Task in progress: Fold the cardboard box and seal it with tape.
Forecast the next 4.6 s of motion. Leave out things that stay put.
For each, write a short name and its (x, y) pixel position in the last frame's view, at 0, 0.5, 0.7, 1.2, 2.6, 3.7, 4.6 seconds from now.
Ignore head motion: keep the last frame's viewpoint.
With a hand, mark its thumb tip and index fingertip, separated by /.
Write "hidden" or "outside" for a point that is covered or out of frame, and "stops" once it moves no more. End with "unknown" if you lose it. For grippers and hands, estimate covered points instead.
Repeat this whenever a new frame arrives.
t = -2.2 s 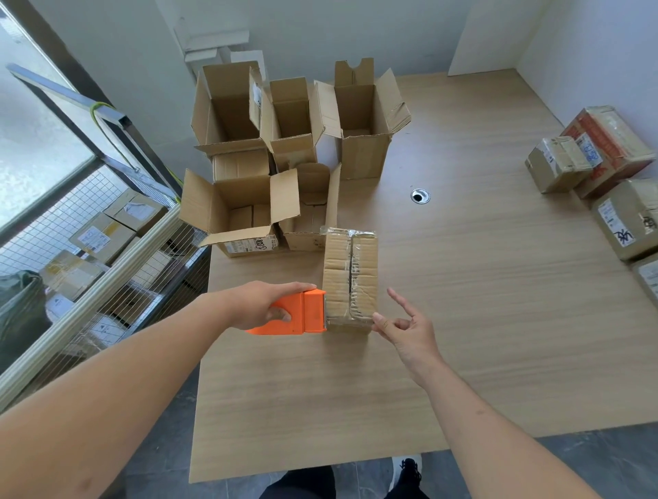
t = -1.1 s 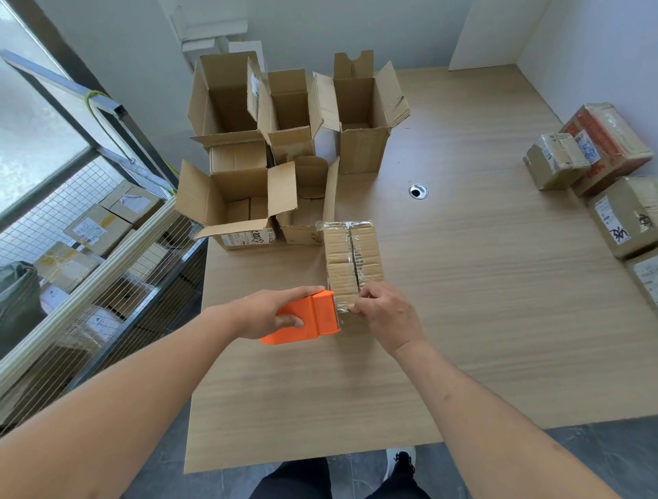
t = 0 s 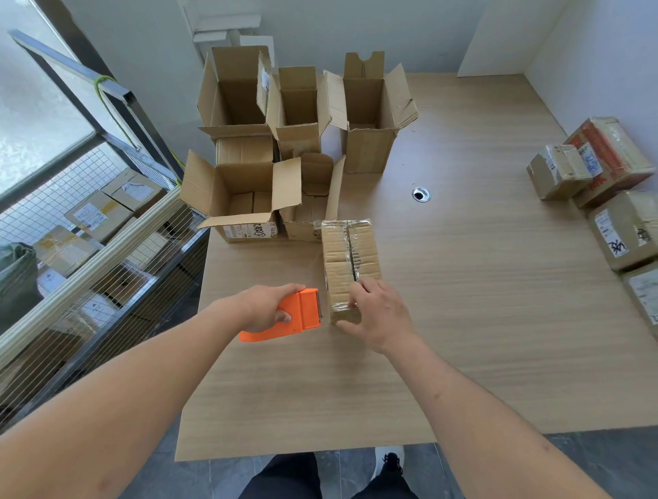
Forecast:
taped brown cardboard box: (351, 268) (351, 262) (350, 263) (350, 263) (354, 266) (371, 273) (377, 286)
left hand: (289, 314)/(302, 283) (287, 315)/(310, 277) (287, 325)/(306, 279) (269, 322)/(270, 295) (340, 313)/(347, 300) (364, 329)/(369, 307) (379, 345)/(385, 328)
right hand: (339, 320)/(355, 307) (326, 303)/(346, 293) (325, 304)/(346, 293) (326, 308)/(346, 295) (391, 311)/(391, 302) (399, 312)/(414, 320) (384, 346)/(406, 299)

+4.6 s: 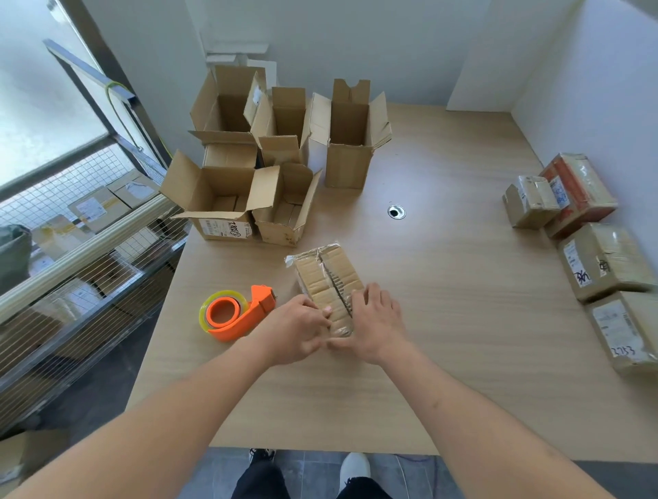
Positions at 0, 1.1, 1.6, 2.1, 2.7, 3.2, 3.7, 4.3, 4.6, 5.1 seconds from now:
taped brown cardboard box: (329, 286) (341, 303) (325, 299) (332, 287) (334, 280) (331, 274) (329, 271) (328, 273) (326, 275) (363, 279)
left hand: (321, 341)/(330, 326) (309, 319)/(319, 295) (300, 340)/(306, 316) (311, 331)/(325, 309) (311, 315)/(324, 301) (300, 316)/(320, 294) (288, 310)/(320, 288) (276, 288)/(297, 261) (277, 288)/(291, 261) (311, 268)/(323, 239)
right hand: (325, 343)/(356, 301) (380, 327)/(361, 278) (314, 343)/(316, 296) (350, 331)/(354, 319) (356, 321)/(354, 317) (311, 328)/(332, 288) (308, 318)/(341, 286) (310, 319)/(336, 269) (306, 301)/(335, 271) (343, 281)/(379, 257)

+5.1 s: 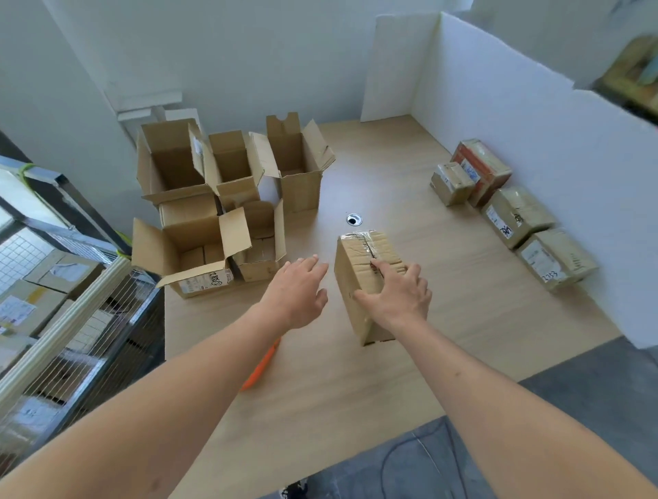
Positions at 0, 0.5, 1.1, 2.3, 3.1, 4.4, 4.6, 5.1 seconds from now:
taped brown cardboard box: (370, 284) (467, 284) (493, 260) (420, 191) (427, 174) (428, 179) stops
left hand: (325, 289)/(324, 261) (461, 293)/(458, 257) (502, 254)/(497, 228) (428, 183)/(418, 172) (430, 178)/(417, 169) (297, 295)/(283, 275) (287, 294)/(273, 272) (267, 273)/(253, 252)
right hand: (356, 291)/(376, 261) (497, 300)/(511, 264) (528, 262)/(536, 236) (436, 176)/(442, 167) (445, 169)/(438, 164) (327, 273)/(321, 263) (314, 272)/(310, 265) (283, 252)/(284, 254)

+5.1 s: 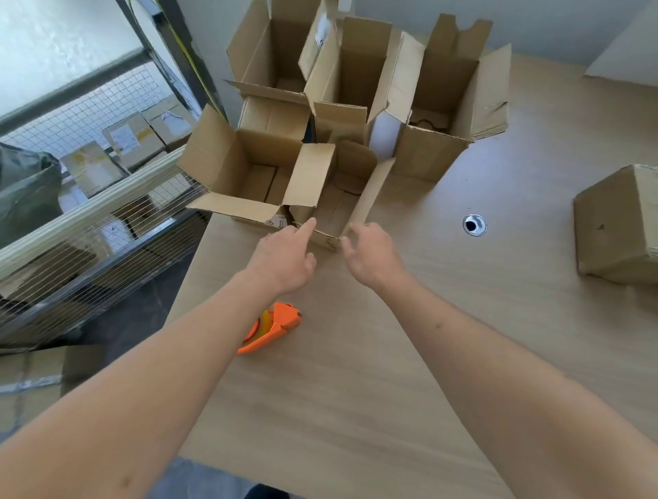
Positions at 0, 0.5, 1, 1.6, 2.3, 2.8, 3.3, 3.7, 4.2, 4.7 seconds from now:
orange tape dispenser: (267, 326) (267, 326) (267, 326) (267, 326) (267, 326) (267, 326) (250, 321) (270, 288) (295, 301) (297, 300)
small low cardboard box: (339, 196) (357, 245) (349, 283) (353, 275) (357, 277) (360, 279) (362, 280) (350, 297) (339, 307) (338, 310)
left hand: (312, 253)/(311, 217) (302, 269)/(305, 257) (291, 291)/(304, 255) (324, 308)/(326, 274) (325, 285)/(330, 255) (307, 308)/(306, 267) (247, 344)/(268, 297) (261, 321)/(278, 283) (278, 321)/(307, 276) (283, 323)/(312, 279)
right hand: (346, 236)/(348, 235) (333, 292)/(331, 285) (378, 317)/(399, 298) (361, 317)/(380, 294) (387, 305)/(417, 260) (366, 299)/(357, 270) (367, 304)/(357, 273) (346, 319)/(343, 290) (362, 326)/(342, 308) (341, 317)/(340, 313)

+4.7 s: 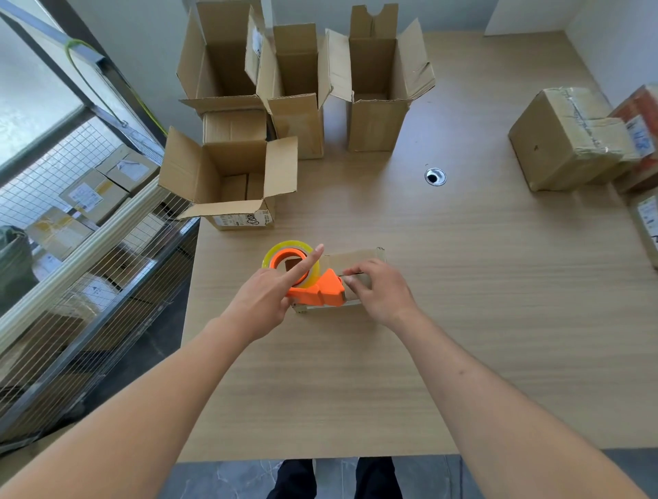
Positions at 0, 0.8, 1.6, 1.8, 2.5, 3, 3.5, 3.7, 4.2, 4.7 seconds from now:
orange tape dispenser: (302, 276) (304, 275) (306, 275) (305, 274) (307, 275) (293, 290) (236, 299) (236, 302) (233, 314) (218, 322)
left hand: (296, 296)/(312, 242) (292, 286)/(335, 265) (301, 290)/(347, 263) (300, 292)/(345, 264) (301, 292)/(346, 265) (289, 290)/(332, 265) (234, 296)/(270, 263) (236, 298)/(272, 267) (227, 312)/(258, 277) (213, 318)/(245, 283)
right hand: (346, 276)/(344, 274) (363, 267)/(365, 272) (398, 269)/(400, 271) (393, 270)/(392, 271) (378, 265)/(388, 263) (377, 269)/(387, 266) (378, 268)/(388, 266) (380, 277)/(385, 253) (280, 288)/(347, 255) (275, 291)/(342, 250)

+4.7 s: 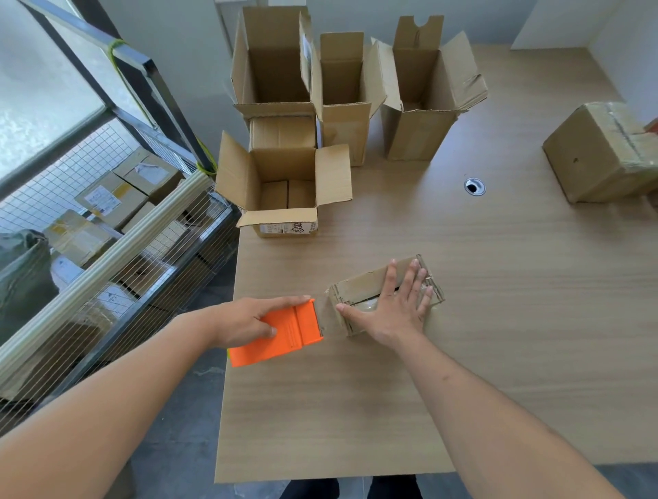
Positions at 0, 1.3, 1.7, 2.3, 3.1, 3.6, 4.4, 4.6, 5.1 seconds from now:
orange tape dispenser: (276, 334) (317, 334) (314, 332) (296, 308) (292, 318) (293, 320) (327, 311) (337, 322) (362, 370)
left hand: (276, 331)/(310, 294) (333, 308)/(322, 308) (322, 306)/(314, 299) (300, 293)/(288, 274) (309, 329)/(305, 291) (303, 338)/(304, 286) (305, 336)/(339, 298) (311, 339)/(350, 302) (358, 383)/(383, 338)
right hand: (336, 303)/(398, 260) (335, 305)/(399, 261) (335, 304)/(399, 261) (334, 305)/(396, 260) (368, 362)/(379, 285) (398, 341)/(371, 289) (365, 299)/(358, 278) (373, 306)/(373, 296) (410, 340)/(414, 335)

